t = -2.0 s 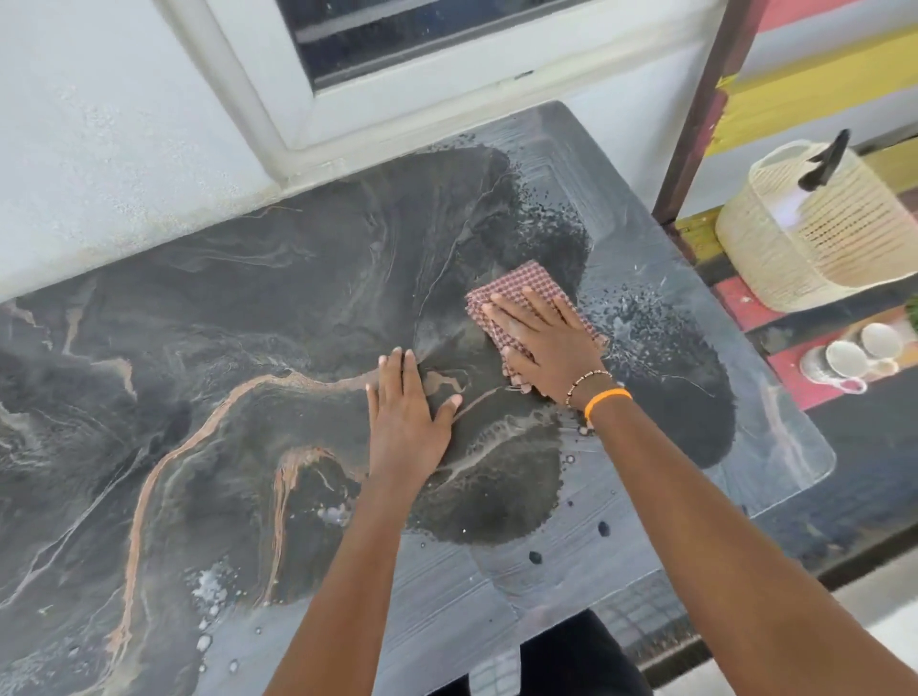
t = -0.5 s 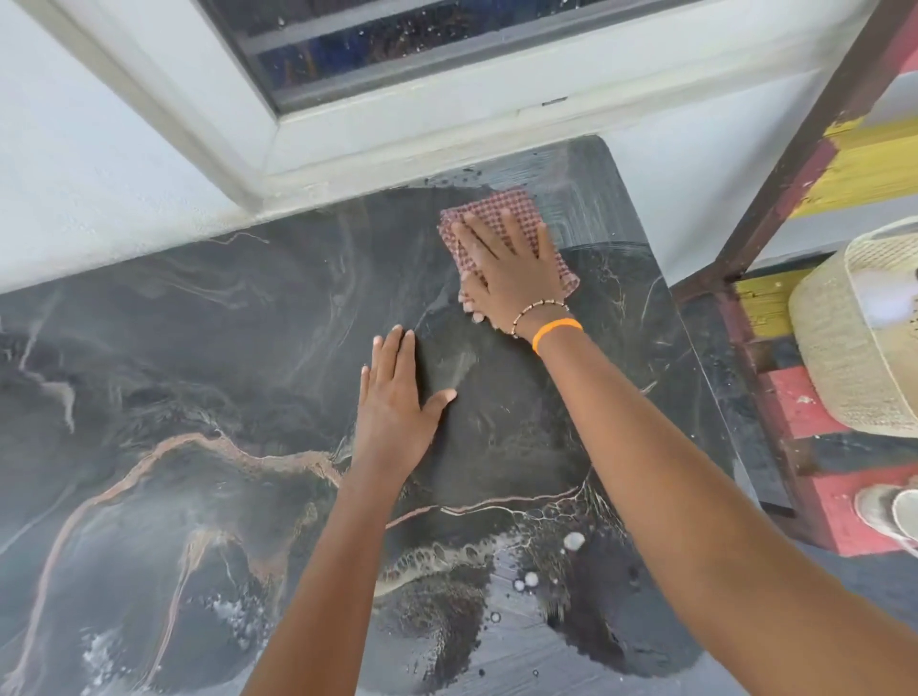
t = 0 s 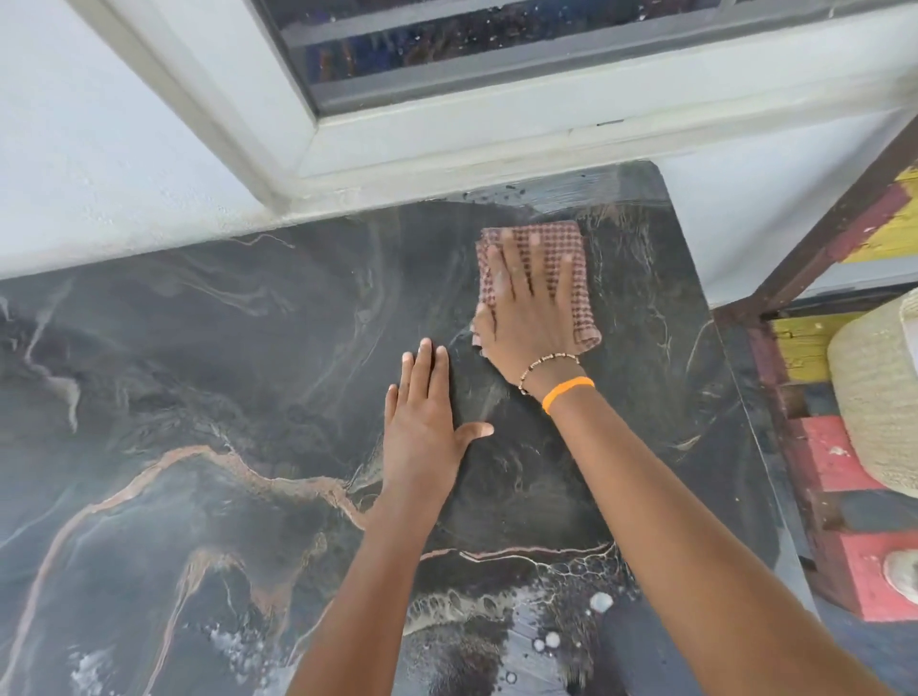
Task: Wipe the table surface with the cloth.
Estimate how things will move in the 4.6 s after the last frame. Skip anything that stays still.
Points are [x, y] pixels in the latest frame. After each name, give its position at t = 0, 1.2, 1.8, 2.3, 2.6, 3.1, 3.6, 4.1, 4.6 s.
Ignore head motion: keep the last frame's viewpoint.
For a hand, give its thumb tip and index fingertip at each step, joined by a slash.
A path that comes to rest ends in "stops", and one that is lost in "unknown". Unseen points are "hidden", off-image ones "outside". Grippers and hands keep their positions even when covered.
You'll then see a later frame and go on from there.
red checkered cloth: [536, 284] [478, 259] [662, 238] [428, 427] [491, 489] [747, 576] [389, 630] outside [192, 630]
left hand: [489, 413]/[434, 338] [521, 446]/[449, 363] [497, 460]/[430, 377] [325, 540]/[314, 471] [387, 594]/[355, 524] [425, 612]/[389, 539] outside/[248, 664] outside outside
right hand: [486, 304]/[499, 243] [431, 277]/[431, 219] [613, 236]/[636, 182] [378, 462]/[381, 391] [448, 531]/[440, 456] [688, 563]/[727, 500] [339, 671]/[331, 596] outside/[508, 641] [145, 678]/[129, 605]

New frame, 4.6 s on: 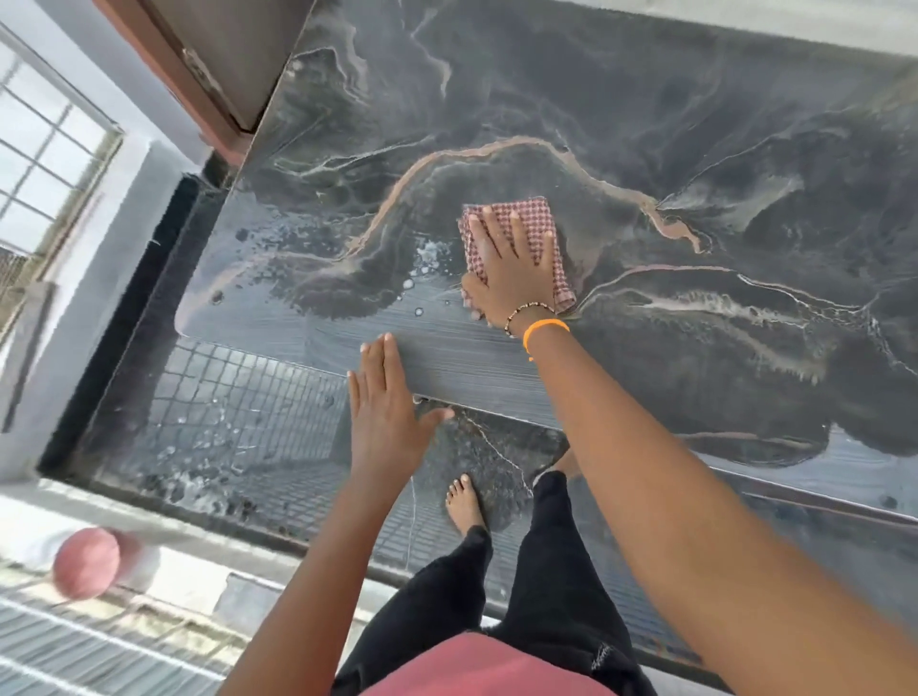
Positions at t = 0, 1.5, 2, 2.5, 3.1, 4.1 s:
red checkered cloth: [515, 255] [398, 275] [314, 165] [238, 261] [402, 306] [480, 387]
left hand: [448, 406]/[384, 333] [320, 365]/[224, 285] [315, 358]/[224, 287] [242, 372]/[172, 323] [167, 355]/[179, 308] [265, 367]/[293, 348]
right hand: [469, 275]/[475, 221] [374, 311]/[357, 254] [275, 196]/[267, 140] [218, 319]/[178, 268] [363, 318]/[391, 261] [448, 429]/[453, 354]

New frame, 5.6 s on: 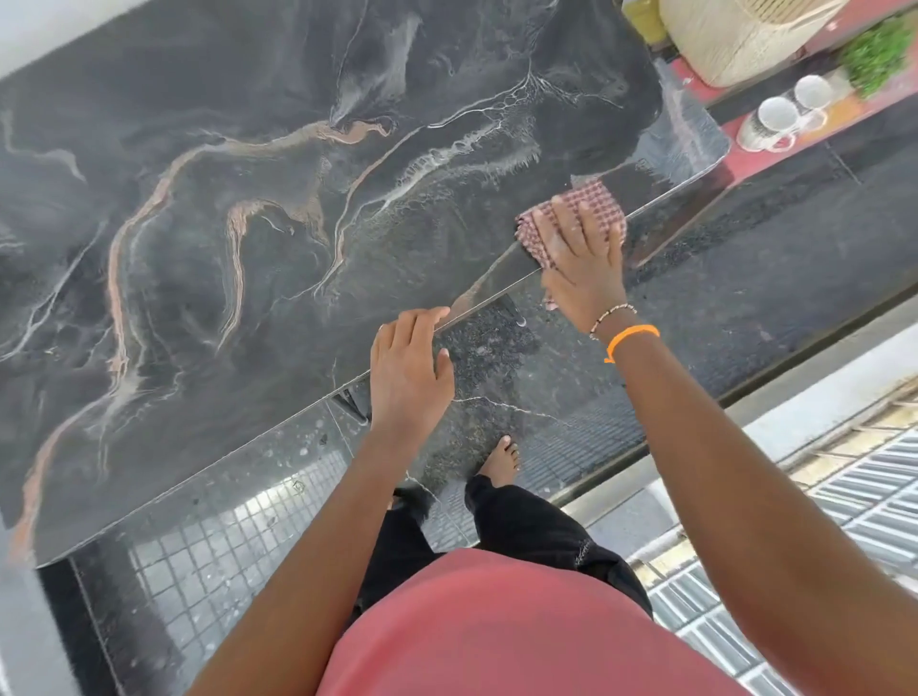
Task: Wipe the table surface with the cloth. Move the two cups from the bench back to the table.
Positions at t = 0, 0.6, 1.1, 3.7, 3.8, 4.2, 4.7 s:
red checkered cloth: [571, 232] [548, 232] [686, 150] outside outside outside [750, 22]
left hand: [436, 353]/[441, 309] [459, 301]/[476, 266] [516, 225]/[527, 189] [809, 0]/[790, 13] [809, 1]/[797, 10] outside/[770, 0] outside
right hand: [548, 269]/[543, 214] [520, 235]/[515, 197] [656, 131]/[669, 93] unknown

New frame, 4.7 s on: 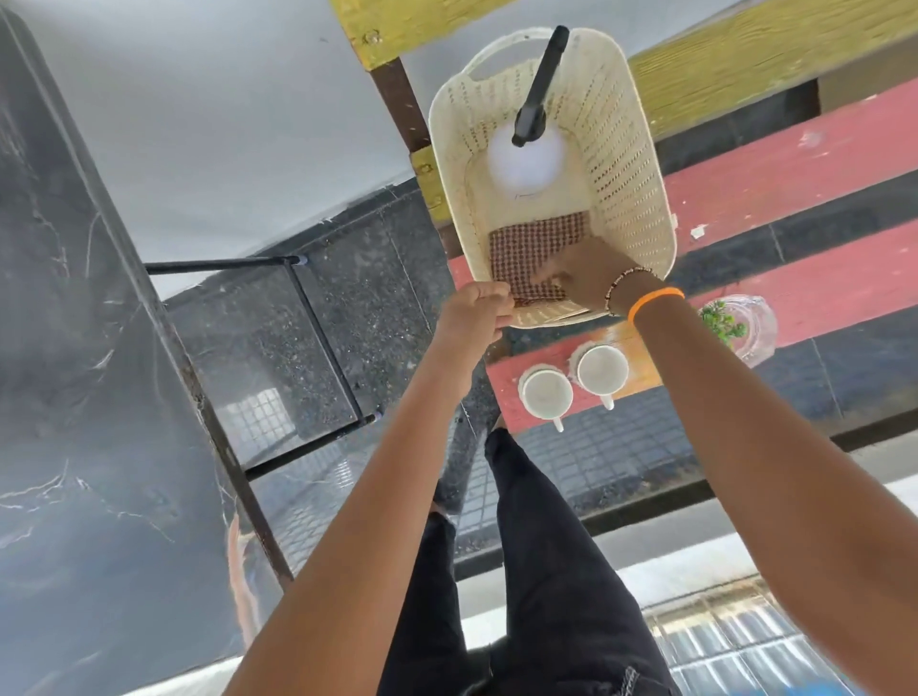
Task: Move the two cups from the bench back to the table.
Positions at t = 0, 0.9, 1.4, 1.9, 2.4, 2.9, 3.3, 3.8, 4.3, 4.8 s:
white cup: [545, 393] [547, 394] [518, 385] [177, 519] outside outside outside outside outside outside
white cup: [600, 369] [600, 369] [571, 362] [267, 479] outside outside outside outside outside outside
left hand: [497, 295]/[512, 289] [562, 438]/[561, 427] [511, 407]/[524, 423] [232, 504]/[251, 555] outside outside outside outside outside outside
right hand: [562, 275]/[533, 277] [618, 394]/[614, 390] [579, 386]/[569, 408] [329, 473]/[315, 527] outside outside outside outside outside outside

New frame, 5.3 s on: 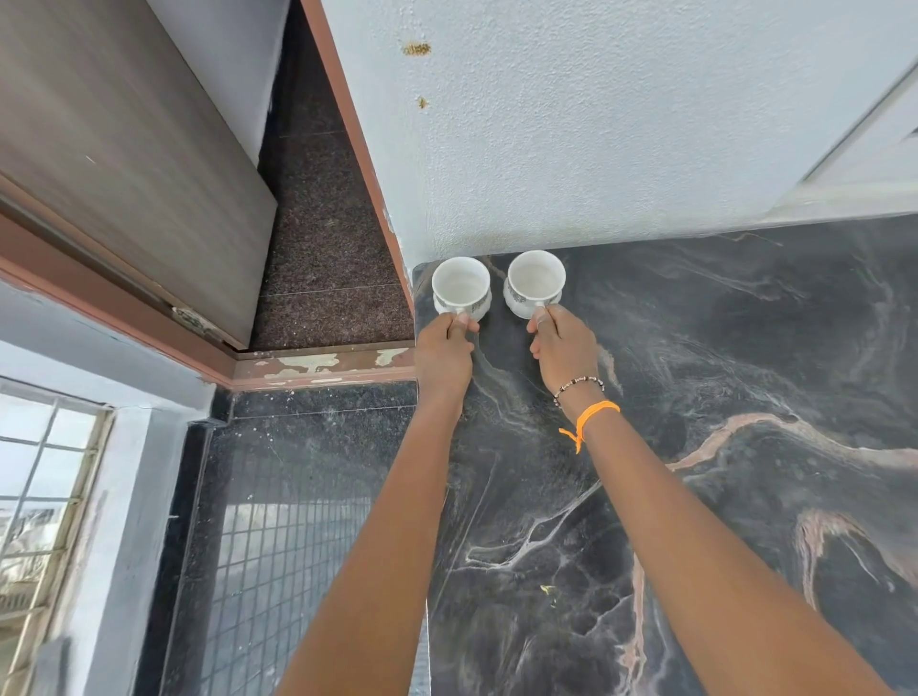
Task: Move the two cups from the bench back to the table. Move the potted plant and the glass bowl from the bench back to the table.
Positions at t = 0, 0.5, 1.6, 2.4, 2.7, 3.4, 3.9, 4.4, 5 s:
white cup: [460, 287] [458, 290] outside hidden hidden hidden hidden hidden hidden
left hand: [456, 313]/[479, 330] [459, 320]/[466, 328] outside outside outside outside outside outside outside
right hand: [545, 312]/[531, 333] [537, 310]/[521, 324] outside outside outside outside outside outside outside

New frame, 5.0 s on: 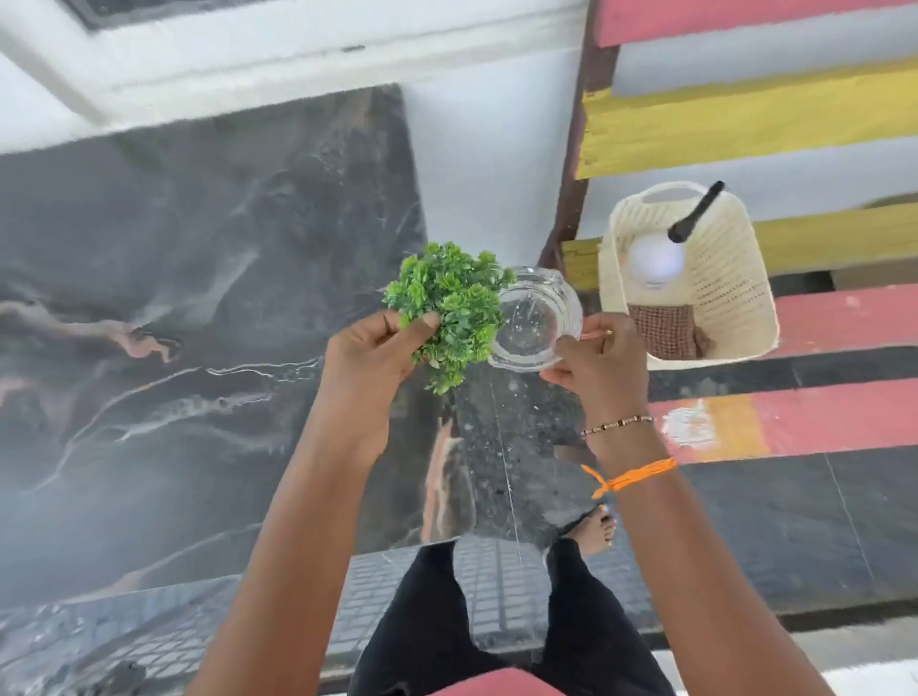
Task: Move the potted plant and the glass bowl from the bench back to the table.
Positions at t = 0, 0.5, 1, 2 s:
small green potted plant: [449, 309] [246, 157] [271, 86] [309, 84]
clear glass bowl: [529, 319] [352, 180] [371, 116] [370, 115]
left hand: [440, 317]/[425, 334] [243, 165]/[223, 177] [271, 94]/[241, 110] [290, 127]/[288, 95]
right hand: [556, 342]/[577, 329] [360, 190]/[377, 178] [378, 125]/[393, 114] [345, 140]/[403, 103]

